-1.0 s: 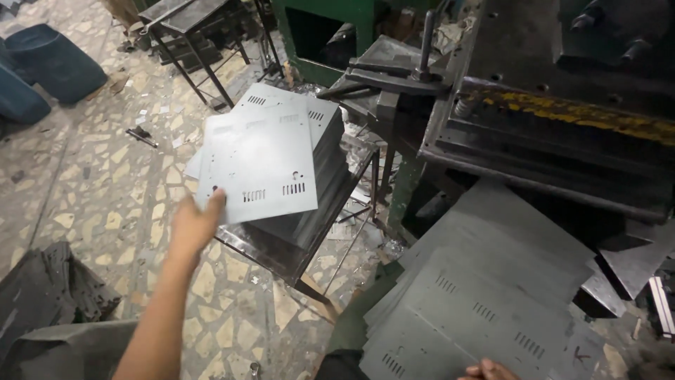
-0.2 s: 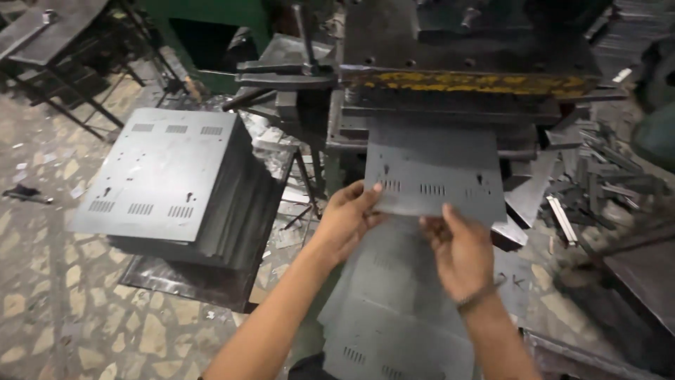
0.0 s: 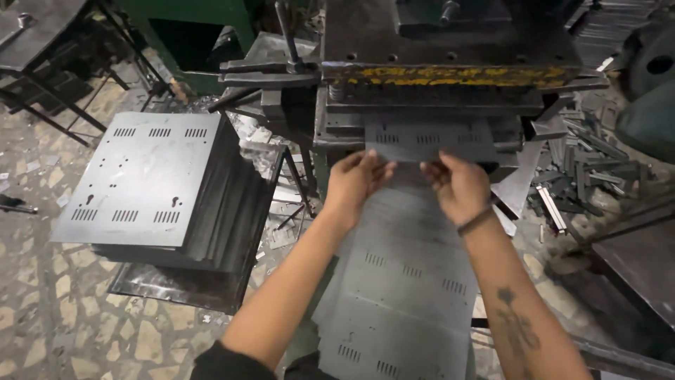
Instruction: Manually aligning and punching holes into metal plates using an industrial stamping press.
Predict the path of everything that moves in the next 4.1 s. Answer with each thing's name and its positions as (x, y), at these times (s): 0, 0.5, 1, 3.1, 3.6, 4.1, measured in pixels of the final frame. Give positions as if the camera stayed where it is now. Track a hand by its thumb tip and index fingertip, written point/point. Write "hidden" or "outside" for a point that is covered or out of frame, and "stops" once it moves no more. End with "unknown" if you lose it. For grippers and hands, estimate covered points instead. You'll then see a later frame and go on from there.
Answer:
grey slotted metal plate: (429, 137) (448, 132) (397, 131) (383, 255) stops
grey slotted metal plate: (143, 176) (143, 176) (143, 176) (155, 196) (195, 208) (410, 173)
left hand: (371, 151)/(372, 154) (392, 143)/(392, 145) (346, 142)/(345, 145) (114, 215)/(61, 218) (125, 269)/(141, 266) (360, 189)/(368, 191)
right hand: (443, 151)/(442, 158) (458, 137)/(461, 147) (416, 140)/(418, 145) unknown

